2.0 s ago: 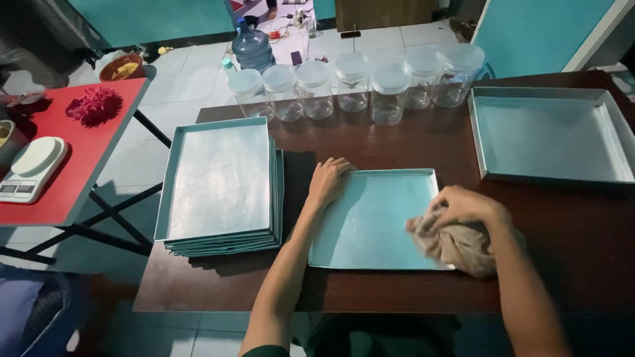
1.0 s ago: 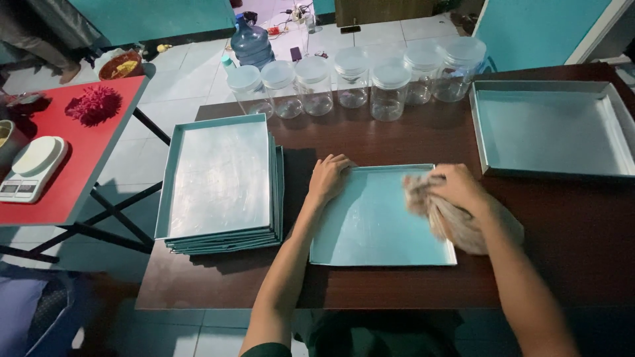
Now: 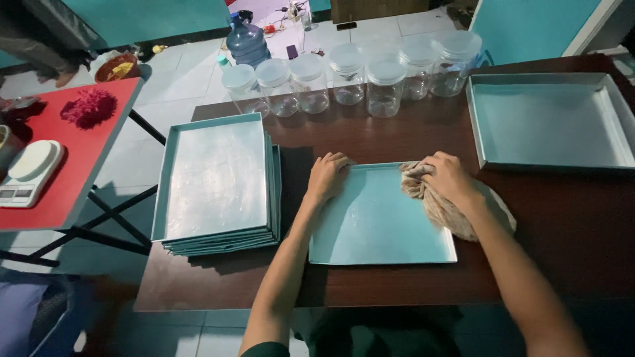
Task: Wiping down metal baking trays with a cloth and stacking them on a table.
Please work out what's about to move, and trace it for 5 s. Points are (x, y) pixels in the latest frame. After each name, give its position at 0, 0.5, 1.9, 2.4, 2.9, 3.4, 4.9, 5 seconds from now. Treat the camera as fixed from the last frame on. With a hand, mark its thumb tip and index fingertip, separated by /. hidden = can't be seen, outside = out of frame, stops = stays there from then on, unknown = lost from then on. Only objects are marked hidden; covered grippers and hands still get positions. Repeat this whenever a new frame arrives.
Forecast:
shallow metal baking tray: (382, 212) (372, 196) (376, 220) (376, 218) (375, 217) (376, 219) (375, 223) (369, 211)
beige and orange checked cloth: (452, 205) (457, 218) (437, 201) (450, 236) (443, 228) (444, 234) (436, 214) (440, 214)
left hand: (346, 168)/(351, 166) (331, 171)/(321, 156) (351, 163)/(354, 158) (350, 165)/(354, 161) (352, 164)/(354, 161) (353, 162)/(356, 157) (348, 160)/(352, 151) (342, 166)/(330, 147)
right hand: (423, 176)/(421, 166) (429, 196)/(436, 187) (401, 169)/(395, 153) (411, 211)/(410, 203) (405, 198)/(406, 188) (415, 206)/(410, 185) (406, 173)/(408, 164) (413, 172)/(419, 163)

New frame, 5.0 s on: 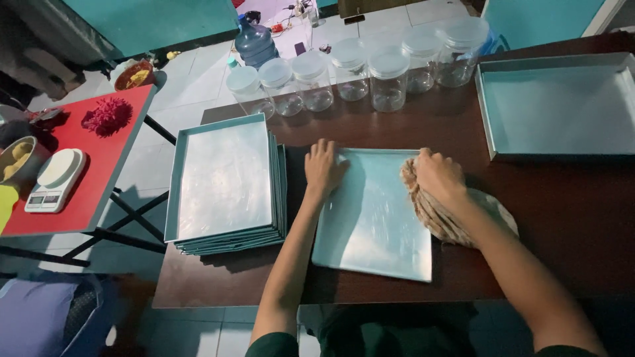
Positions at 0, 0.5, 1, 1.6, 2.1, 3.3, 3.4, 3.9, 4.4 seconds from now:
shallow metal baking tray: (376, 208) (365, 214) (373, 214) (376, 218) (377, 218) (378, 221) (371, 218) (384, 226) (376, 222)
beige and orange checked cloth: (449, 209) (457, 213) (457, 217) (457, 217) (452, 218) (443, 212) (449, 221) (449, 210) (456, 228)
left hand: (346, 163)/(334, 145) (347, 167)/(352, 158) (360, 165)/(366, 157) (366, 167)/(372, 162) (366, 168)/(371, 165) (368, 171)/(375, 164) (360, 168)/(367, 160) (378, 174)/(383, 173) (369, 171)/(374, 168)
right hand: (420, 167)/(427, 158) (438, 169)/(434, 158) (419, 184)/(418, 171) (428, 181)/(422, 167) (410, 196)/(431, 183) (421, 183)/(413, 170) (418, 205)/(421, 183) (418, 177)/(412, 167) (431, 198)/(429, 189)

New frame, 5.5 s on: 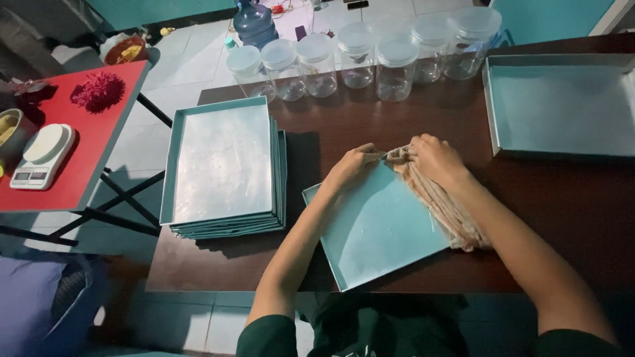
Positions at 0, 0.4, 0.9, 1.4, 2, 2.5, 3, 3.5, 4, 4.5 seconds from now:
beige and orange checked cloth: (440, 201) (467, 242) (460, 238) (441, 207) (441, 206) (447, 210) (457, 222) (466, 245) (447, 214) (465, 244)
left hand: (376, 162)/(379, 162) (377, 162)/(380, 162) (377, 161)/(378, 161) (377, 161)/(379, 162) (376, 161)/(379, 161) (376, 161)/(379, 161) (376, 162)/(381, 160) (375, 161)/(378, 158) (375, 162)/(379, 161) (371, 160)/(375, 147)
right hand: (421, 156)/(417, 150) (453, 208)/(454, 200) (447, 212)/(447, 196) (419, 161)/(420, 153) (417, 157)/(415, 147) (403, 167)/(407, 159) (423, 168)/(419, 169) (456, 215)/(451, 212) (414, 156)/(412, 150) (449, 212)/(448, 212)

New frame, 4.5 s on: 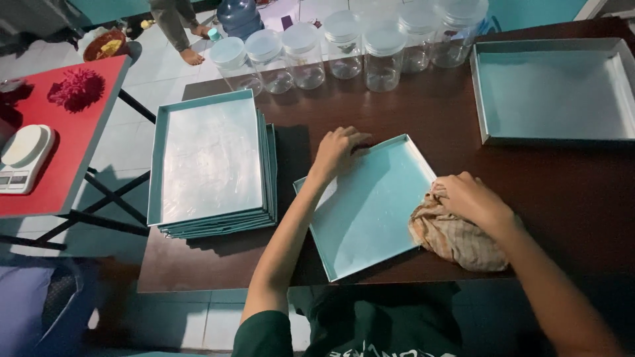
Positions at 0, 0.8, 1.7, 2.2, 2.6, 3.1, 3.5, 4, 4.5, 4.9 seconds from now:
shallow metal baking tray: (372, 204) (372, 184) (364, 191) (363, 191) (367, 197) (369, 197) (367, 192) (368, 193) stops
beige and orange checked cloth: (457, 232) (455, 263) (448, 240) (444, 245) (438, 224) (440, 218) (446, 247) (443, 241) (439, 228) (441, 224)
left hand: (362, 151)/(366, 138) (333, 135)/(337, 130) (352, 134)/(355, 132) (355, 135)/(357, 130) (362, 139)/(365, 136) (364, 138)/(366, 135) (361, 135)/(363, 131) (362, 134)/(364, 132) (362, 133)/(365, 132) (367, 138)/(369, 135)
right hand: (441, 201)/(440, 201) (465, 218)/(441, 221) (407, 176)/(408, 170) (405, 200)/(409, 189) (403, 152)/(407, 150) (401, 140)/(408, 138) (411, 199)/(414, 200) (406, 195)/(414, 201) (402, 163)/(411, 160) (404, 145)/(409, 144)

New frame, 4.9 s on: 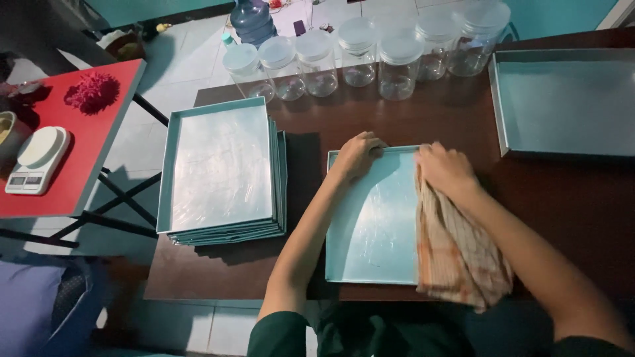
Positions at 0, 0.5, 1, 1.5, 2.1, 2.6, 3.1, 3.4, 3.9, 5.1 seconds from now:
shallow metal baking tray: (383, 212) (384, 208) (393, 196) (375, 203) (381, 203) (380, 200) (382, 197) (393, 206) (388, 199) (400, 198)
beige and orange checked cloth: (457, 242) (468, 279) (466, 282) (462, 250) (471, 250) (467, 256) (470, 251) (473, 247) (476, 259) (460, 251)
left hand: (381, 151)/(384, 148) (377, 148)/(379, 145) (347, 160)/(347, 145) (377, 152)/(384, 147) (382, 153)/(389, 150) (383, 150)/(391, 145) (382, 147)/(389, 144) (397, 155)/(402, 154) (386, 150)/(393, 147) (353, 158)/(358, 156)
right hand: (420, 158)/(425, 158) (431, 238)/(438, 232) (429, 233)/(439, 238) (418, 170)/(429, 165) (435, 184)/(444, 176) (456, 207)/(463, 201) (443, 186)/(446, 183) (443, 171)/(450, 166) (463, 213)/(467, 210) (412, 208)/(407, 185)

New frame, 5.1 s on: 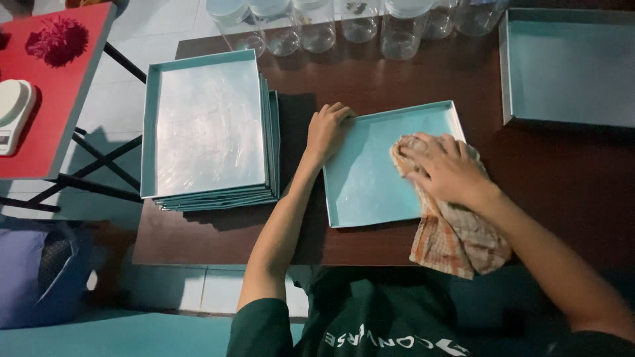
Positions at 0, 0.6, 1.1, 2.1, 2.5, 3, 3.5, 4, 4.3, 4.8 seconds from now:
beige and orange checked cloth: (453, 218) (445, 204) (433, 206) (438, 222) (458, 205) (450, 210) (443, 207) (445, 190) (444, 188) (449, 185)
right hand: (408, 174)/(404, 151) (392, 165)/(376, 158) (371, 160)/(359, 144) (351, 184)/(352, 178) (431, 152)/(427, 146) (406, 194)/(392, 175) (400, 178)/(384, 159) (425, 134)/(423, 110) (433, 134)/(420, 111) (430, 132)/(426, 116)

